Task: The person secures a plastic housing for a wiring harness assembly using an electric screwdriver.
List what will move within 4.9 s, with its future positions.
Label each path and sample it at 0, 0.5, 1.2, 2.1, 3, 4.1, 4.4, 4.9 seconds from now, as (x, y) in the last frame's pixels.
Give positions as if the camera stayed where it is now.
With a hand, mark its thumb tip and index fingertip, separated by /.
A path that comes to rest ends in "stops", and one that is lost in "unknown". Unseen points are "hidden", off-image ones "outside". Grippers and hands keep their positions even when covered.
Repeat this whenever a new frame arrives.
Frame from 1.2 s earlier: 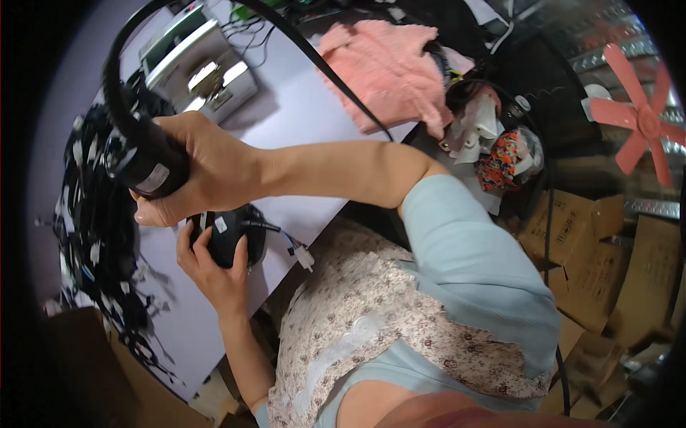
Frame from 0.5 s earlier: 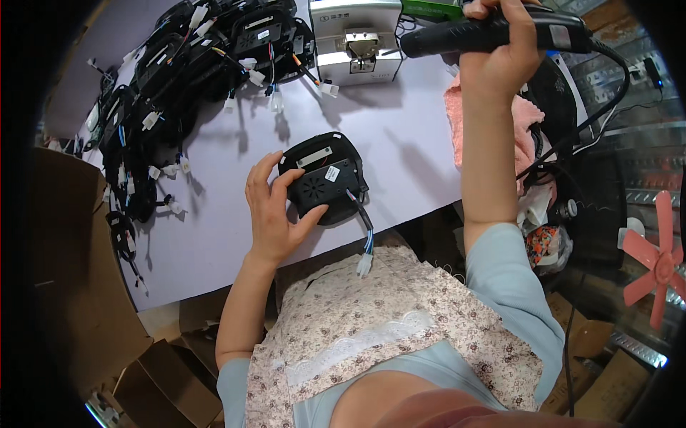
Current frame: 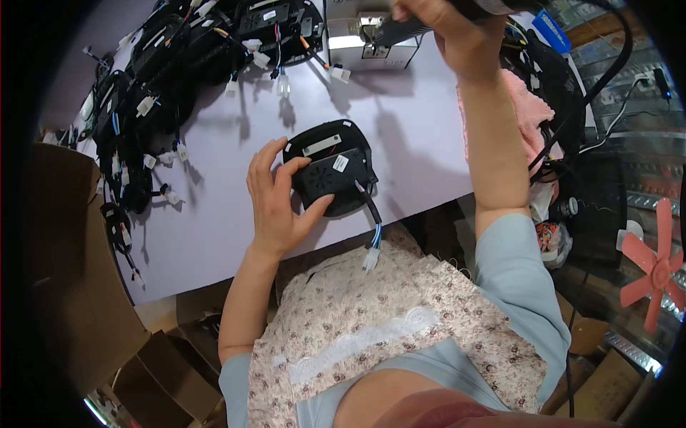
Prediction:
black electric screwdriver: (439, 15) (416, 47) (316, 126) (388, 99) (458, 76) (494, 28) (402, 26) (414, 93)
black plastic housing with blue wires: (329, 169) (340, 160) (347, 158) (294, 186) (243, 331) hidden hidden hidden
black plastic housing with multicolored wires: (116, 226) (116, 226) (116, 226) (116, 226) (120, 214) (292, 168) (321, 161) (319, 163)
left hand: (323, 196)/(305, 162) (326, 191)/(300, 158) (336, 190)/(307, 165) (298, 228)/(261, 204) (108, 224)/(105, 221) (252, 153)/(245, 154) (292, 146)/(273, 130) (326, 185)/(302, 160)
right hand: outside outside (279, 120)/(287, 90) (440, 50)/(444, 27) (498, 43)/(495, 36) outside outside (431, 16)/(430, 10)

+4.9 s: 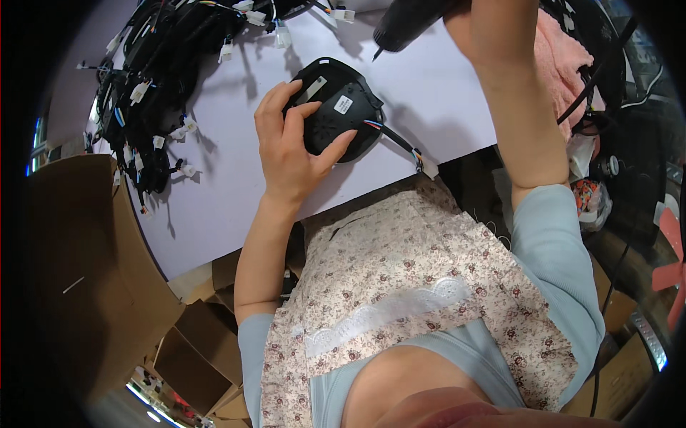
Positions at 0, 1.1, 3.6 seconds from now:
black electric screwdriver: (423, 13) outside outside
black plastic housing with multicolored wires: (336, 110) (327, 112) (360, 81)
left hand: (346, 133)/(316, 110) (343, 130)/(311, 107) (364, 109)/(337, 76)
right hand: outside (307, 40)/(313, 9) unknown

